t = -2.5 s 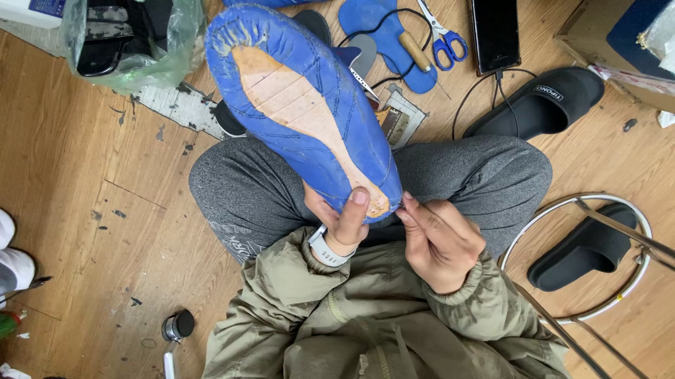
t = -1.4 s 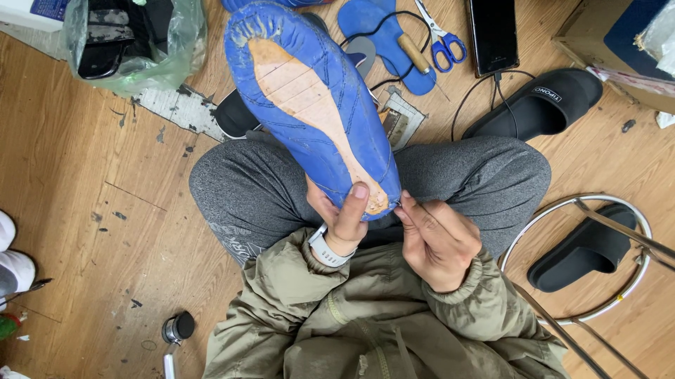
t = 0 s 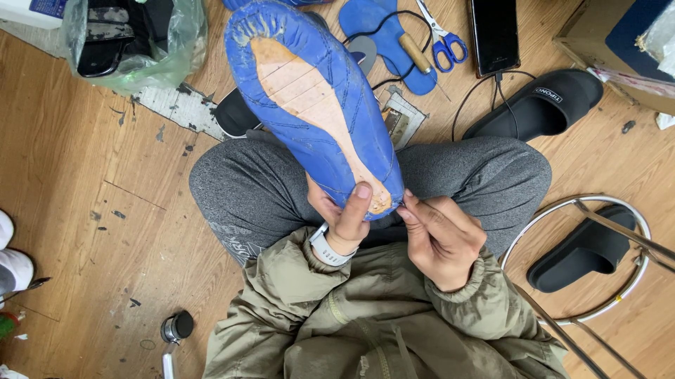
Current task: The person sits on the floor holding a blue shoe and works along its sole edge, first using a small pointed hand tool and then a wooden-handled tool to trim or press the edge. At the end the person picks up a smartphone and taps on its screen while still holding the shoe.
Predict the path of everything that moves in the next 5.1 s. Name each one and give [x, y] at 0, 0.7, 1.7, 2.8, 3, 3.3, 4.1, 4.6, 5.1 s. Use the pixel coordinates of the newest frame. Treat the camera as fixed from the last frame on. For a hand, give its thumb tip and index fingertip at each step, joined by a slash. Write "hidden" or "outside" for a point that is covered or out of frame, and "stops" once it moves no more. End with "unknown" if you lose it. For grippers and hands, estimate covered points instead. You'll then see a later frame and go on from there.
blue soccer shoe with exposed tan underside: [316, 112] [308, 128] [320, 102] [380, 119] [377, 120] [388, 113] [406, 141] stops
wooden-handled tool with thin metal shaft: [403, 207] [440, 227] [455, 216] [422, 223] [429, 220] [452, 214] [439, 216] [437, 217] [446, 202]
left hand: [366, 187]/[337, 158] [380, 201]/[329, 165] [368, 183]/[332, 144] [332, 139]/[394, 158] [331, 143]/[393, 159] [350, 161]/[390, 152] [368, 216]/[380, 161] [373, 217]/[377, 149] [365, 217]/[376, 150]
right hand: [405, 202]/[400, 199] [403, 204]/[407, 198] [422, 190]/[415, 187] [414, 209]/[403, 202] [436, 206]/[411, 200] [456, 220]/[440, 206] [478, 231]/[446, 199] [481, 233]/[444, 202] [488, 222]/[453, 189]

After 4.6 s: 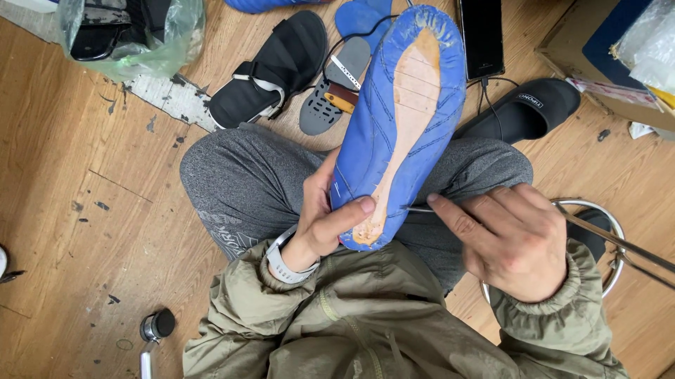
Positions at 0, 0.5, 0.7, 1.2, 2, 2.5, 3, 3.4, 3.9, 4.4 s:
blue soccer shoe with exposed tan underside: [403, 128] [399, 132] [402, 134] [401, 133] [397, 131] [396, 130] [400, 130] [397, 119] stops
wooden-handled tool with thin metal shaft: [428, 211] [436, 197] [442, 200] [428, 210] [429, 206] [427, 204] [431, 197] [462, 214] [443, 210] [480, 196]
left hand: [368, 209]/[371, 145] [360, 209]/[371, 146] [360, 211]/[375, 156] [357, 209]/[373, 150] [356, 207]/[371, 154] [358, 210]/[370, 160] [361, 211]/[374, 157] [383, 214]/[360, 141] [391, 210]/[350, 148] [389, 207]/[360, 139]
right hand: [469, 226]/[435, 196] [475, 216]/[443, 183] [480, 217]/[448, 188] [466, 214]/[435, 197] [462, 215]/[435, 193] [467, 213]/[430, 194] [468, 206]/[436, 191] [423, 198]/[419, 193] [410, 189]/[408, 191] [451, 175]/[435, 182]

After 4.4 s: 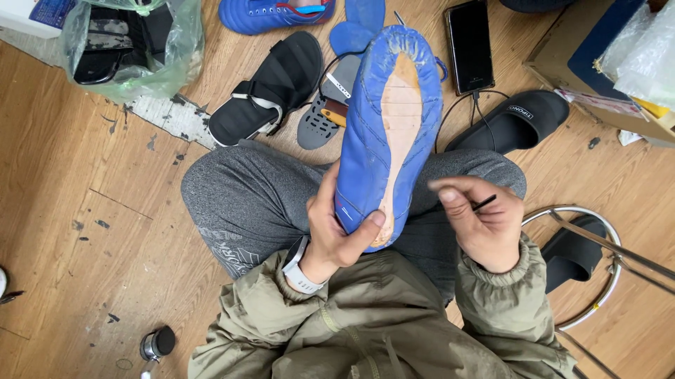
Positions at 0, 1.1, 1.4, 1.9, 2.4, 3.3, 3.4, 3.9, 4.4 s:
blue soccer shoe with exposed tan underside: [390, 137] [400, 155] [395, 151] [399, 154] [374, 175] [324, 185] stops
wooden-handled tool with thin metal shaft: [475, 207] [454, 194] [441, 205] [443, 209] [435, 210] [405, 209] stops
left hand: [389, 218]/[360, 156] [382, 231]/[379, 170] [378, 228]/[369, 167] [380, 229]/[376, 169] [388, 229]/[382, 167] [365, 213]/[356, 180] [366, 214]/[354, 182] [368, 216]/[351, 186] [369, 217]/[348, 187]
right hand: [446, 188]/[432, 195] [408, 193]/[439, 132] [405, 208]/[415, 157] [415, 200]/[405, 198] [405, 220]/[420, 229] [414, 216]/[412, 195] [410, 216]/[411, 195] [410, 217]/[409, 191] [417, 219]/[412, 193]

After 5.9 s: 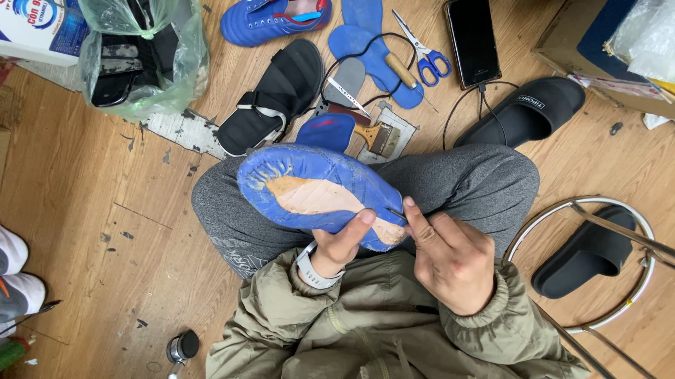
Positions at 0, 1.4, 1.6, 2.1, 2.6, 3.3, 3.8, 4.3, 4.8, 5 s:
blue soccer shoe with exposed tan underside: [324, 194] [325, 199] [322, 198] [325, 197] [328, 198] [334, 188] [353, 187] [361, 180] stops
left hand: [366, 218]/[351, 192] [367, 220]/[357, 195] [367, 222]/[350, 192] [372, 219]/[362, 205] [371, 219]/[357, 198] [370, 216]/[357, 186] [377, 225]/[361, 166] [387, 223]/[372, 205] stops
right hand: [422, 229]/[408, 200] [413, 218]/[401, 197] [412, 218]/[398, 198] [415, 218]/[403, 197] [413, 216]/[401, 195] [411, 217]/[401, 197] [432, 206]/[422, 180] [443, 205]/[408, 192] [445, 208]/[407, 205] [448, 207]/[407, 202]

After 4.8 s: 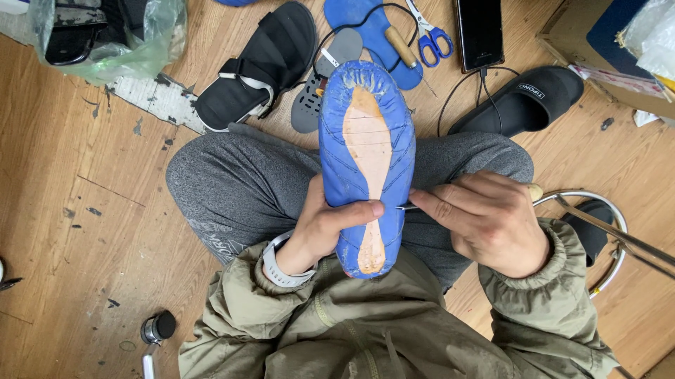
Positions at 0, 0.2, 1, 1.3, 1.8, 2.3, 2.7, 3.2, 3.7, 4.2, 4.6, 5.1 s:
wooden-handled tool with thin metal shaft: [416, 207] [415, 203] [417, 204] [417, 207] [418, 211] [419, 205] [417, 203] [414, 205] [419, 202] [425, 199] [424, 193] [421, 201]
left hand: [396, 213]/[378, 189] [395, 211]/[377, 190] [392, 217]/[375, 196] [373, 214]/[382, 177] [372, 213]/[384, 181] [374, 216]/[386, 170] [373, 217]/[387, 179] [374, 219]/[384, 174] [374, 219]/[386, 172] [371, 221]/[387, 179] [370, 219]/[383, 166] [373, 220]/[385, 172]
right hand: [454, 197]/[413, 192] [456, 195]/[412, 189] [465, 201]/[412, 190] [454, 217]/[422, 191] [457, 225]/[420, 196] [457, 216]/[425, 190] [456, 212]/[421, 188] [452, 215]/[421, 192] [457, 206]/[423, 186] [469, 210]/[433, 185] [465, 207]/[430, 176] [464, 213]/[427, 188]

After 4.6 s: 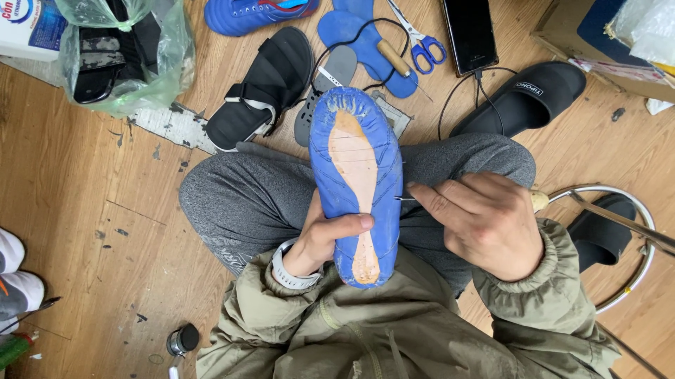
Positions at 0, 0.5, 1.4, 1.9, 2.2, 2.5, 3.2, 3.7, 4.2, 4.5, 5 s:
wooden-handled tool with thin metal shaft: [412, 199] [411, 207] [417, 204] [431, 201] [416, 211] [409, 219] [416, 202] [424, 192] [422, 226] [428, 229] [418, 208]
left hand: [363, 227]/[373, 175] [366, 227]/[376, 181] [370, 228]/[383, 186] [369, 225]/[383, 178] [345, 205]/[372, 176] [315, 167]/[363, 173] [317, 163]/[364, 176] [317, 165]/[364, 175] [359, 196]/[354, 160] [392, 219]/[366, 157] [384, 214]/[368, 178]
right hand: [454, 211]/[415, 183] [454, 217]/[415, 195] [462, 217]/[423, 192] [450, 205]/[426, 187] [446, 218]/[409, 191] [424, 214]/[400, 197] [430, 202]/[416, 195] [442, 194]/[426, 188] [391, 209]/[400, 223] [399, 207]/[404, 232] [425, 209]/[420, 203]

